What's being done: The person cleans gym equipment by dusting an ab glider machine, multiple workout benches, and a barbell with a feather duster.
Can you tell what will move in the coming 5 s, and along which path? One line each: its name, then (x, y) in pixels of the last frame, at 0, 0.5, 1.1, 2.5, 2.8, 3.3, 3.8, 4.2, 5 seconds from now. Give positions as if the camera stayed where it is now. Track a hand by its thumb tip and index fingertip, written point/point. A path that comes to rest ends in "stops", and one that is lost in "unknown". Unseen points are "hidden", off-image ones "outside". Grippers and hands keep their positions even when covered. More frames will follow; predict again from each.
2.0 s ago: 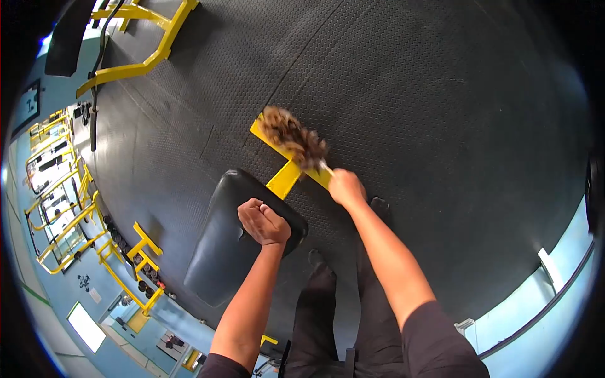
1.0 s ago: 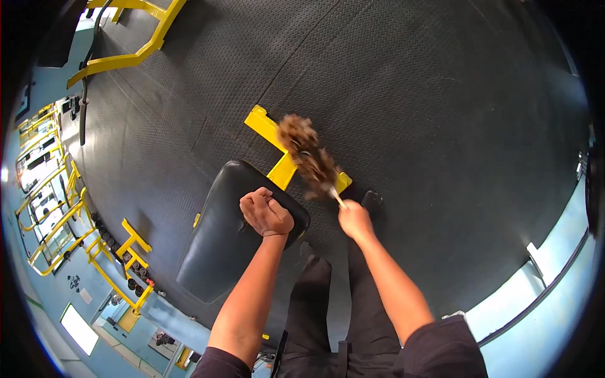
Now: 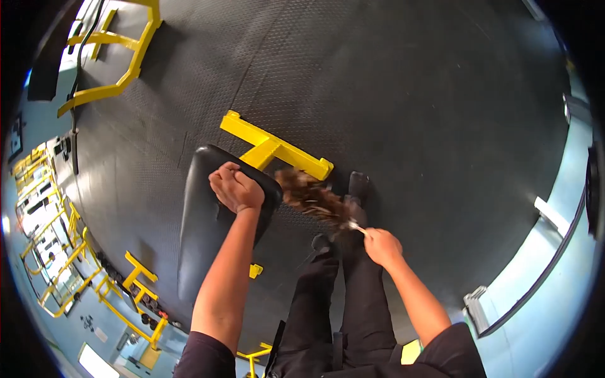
brown feather duster: (317, 200) (295, 193) (310, 161) (335, 215) (336, 112) (211, 150) (229, 129) (181, 115) (207, 117)
left hand: (235, 173)/(236, 169) (232, 169)/(231, 161) (231, 166)/(227, 160) (239, 172)/(239, 169) (239, 172)/(239, 169) (235, 177)/(232, 176) (182, 165)/(184, 167) stops
right hand: (368, 237)/(369, 237) (315, 221)/(313, 222) (309, 232)/(303, 233) (370, 249)/(374, 254) (390, 176)/(395, 181) (256, 118)/(267, 114) (237, 81)/(248, 78) (182, 73)/(188, 71) (229, 87)/(236, 87)

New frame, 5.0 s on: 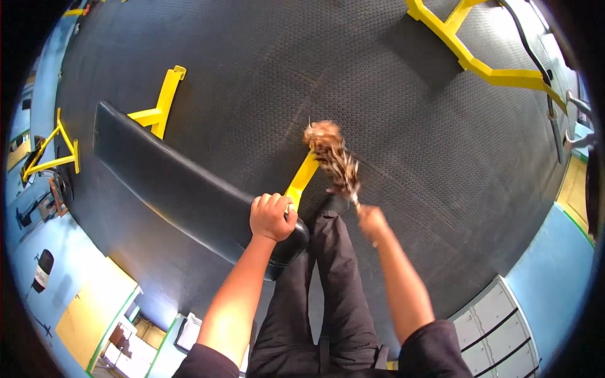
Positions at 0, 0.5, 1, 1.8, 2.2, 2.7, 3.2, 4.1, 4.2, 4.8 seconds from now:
brown feather duster: (336, 161) (336, 183) (410, 210) (500, 135) (513, 3) hidden hidden hidden hidden outside
left hand: (291, 207)/(289, 205) (292, 207)/(290, 205) (285, 240)/(286, 229) (328, 211)/(318, 200) (310, 193)/(299, 179) outside unknown
right hand: (359, 211)/(358, 217) (325, 229)/(320, 235) (389, 287)/(386, 278) (498, 244)/(495, 234) (561, 153)/(549, 148) unknown

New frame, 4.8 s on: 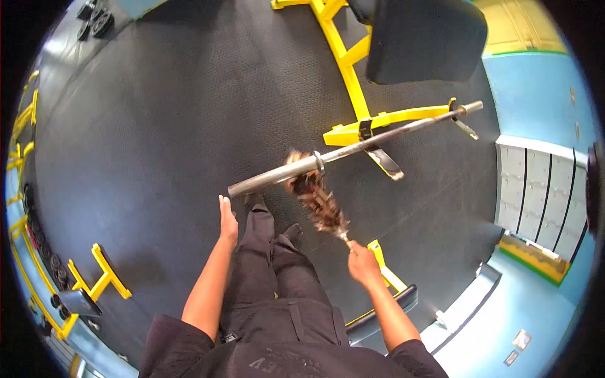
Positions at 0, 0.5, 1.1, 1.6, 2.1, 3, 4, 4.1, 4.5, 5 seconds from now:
brown feather duster: (318, 198) (370, 207) (355, 175) (427, 156) (439, 138) (446, 148) (498, 120) (494, 126) (479, 127) (490, 121)
left hand: (224, 198)/(220, 196) (274, 210)/(258, 191) (300, 181)/(281, 159) (366, 164)/(357, 138) (400, 144)/(401, 131) (414, 135)/(411, 128) (436, 128)/(434, 116) (442, 125)/(437, 116) (465, 116)/(456, 108) (472, 136)/(462, 122)
right hand: (353, 252)/(351, 243) (372, 282)/(374, 272) (372, 255)/(373, 243) (434, 225)/(432, 217) (443, 194)/(440, 190) (448, 193)/(444, 190) (510, 168)/(509, 164) (510, 161)/(508, 157) (500, 164)/(498, 162) (504, 151)/(503, 148)

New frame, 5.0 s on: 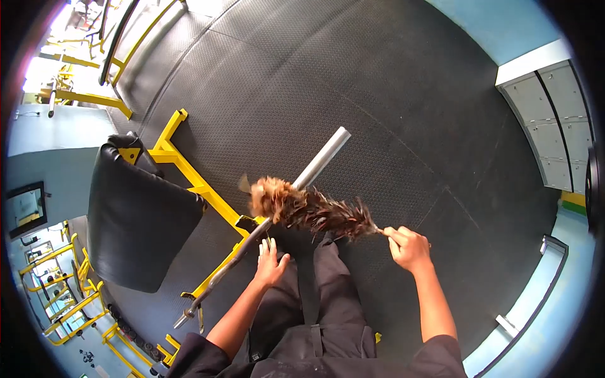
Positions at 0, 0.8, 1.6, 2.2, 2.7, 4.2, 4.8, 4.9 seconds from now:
brown feather duster: (314, 211) (289, 231) (311, 221) (277, 212) (282, 180) (290, 252) (279, 240) (270, 245)
left hand: (288, 258)/(271, 240) (265, 230)/(265, 216) (259, 237)/(260, 225) (235, 261)/(234, 255) (236, 262)/(234, 257) (225, 274)/(221, 265) (223, 273)/(216, 274) (224, 274)/(218, 274)
right hand: (393, 239)/(389, 233) (326, 266)/(323, 262) (337, 251)/(336, 252) (325, 233)/(327, 230) (310, 168)/(316, 166) (309, 273)/(311, 276) (293, 265)/(295, 269) (285, 269)/(287, 273)

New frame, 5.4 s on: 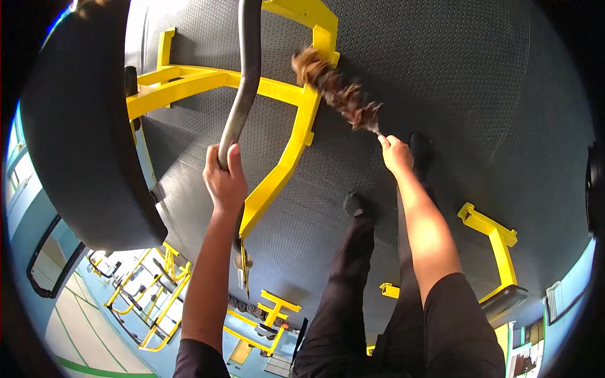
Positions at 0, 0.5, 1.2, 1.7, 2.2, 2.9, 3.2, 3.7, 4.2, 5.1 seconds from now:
brown feather duster: (338, 92) (253, 231) (272, 219) (290, 200) (317, 30) (263, 84) (254, 69) (280, 138) (246, 246) (91, 2)
left hand: (236, 145)/(229, 154) (240, 165)/(229, 158) (243, 220)/(236, 209) (242, 221)/(235, 209) (243, 222)/(235, 210) (246, 225)/(235, 213) (245, 225)/(235, 213) (240, 227)/(233, 214) (248, 238)/(223, 220) (124, 259)/(133, 249)
right hand: (379, 137)/(386, 146) (322, 259)/(333, 258) (246, 257)/(239, 265) (279, 231)/(273, 237) (304, 103)/(301, 113) (320, 100)/(327, 100) (298, 99)/(307, 87) (343, 178)/(353, 181) (342, 346)/(351, 328) (139, 107)/(159, 105)

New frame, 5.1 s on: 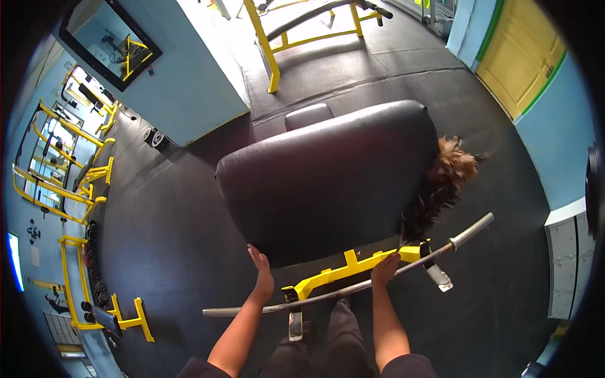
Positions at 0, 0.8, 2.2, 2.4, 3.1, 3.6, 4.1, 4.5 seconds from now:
brown feather duster: (435, 194) (435, 151) (149, 270) (136, 247) (147, 170) (242, 112) (348, 42) (254, 103)
left hand: (261, 256)/(250, 246) (241, 283)/(254, 271) (135, 313)/(137, 310) (123, 299)/(125, 296) (120, 198)/(123, 194) (163, 150)/(169, 149) (220, 106)/(224, 109) (248, 98)/(250, 105)
right hand: (391, 255)/(386, 256) (413, 228)/(405, 233) (165, 297)/(171, 297) (149, 274)/(155, 273) (142, 218)/(149, 211) (224, 143)/(240, 143) (337, 55)/(343, 60) (230, 111)/(231, 116)

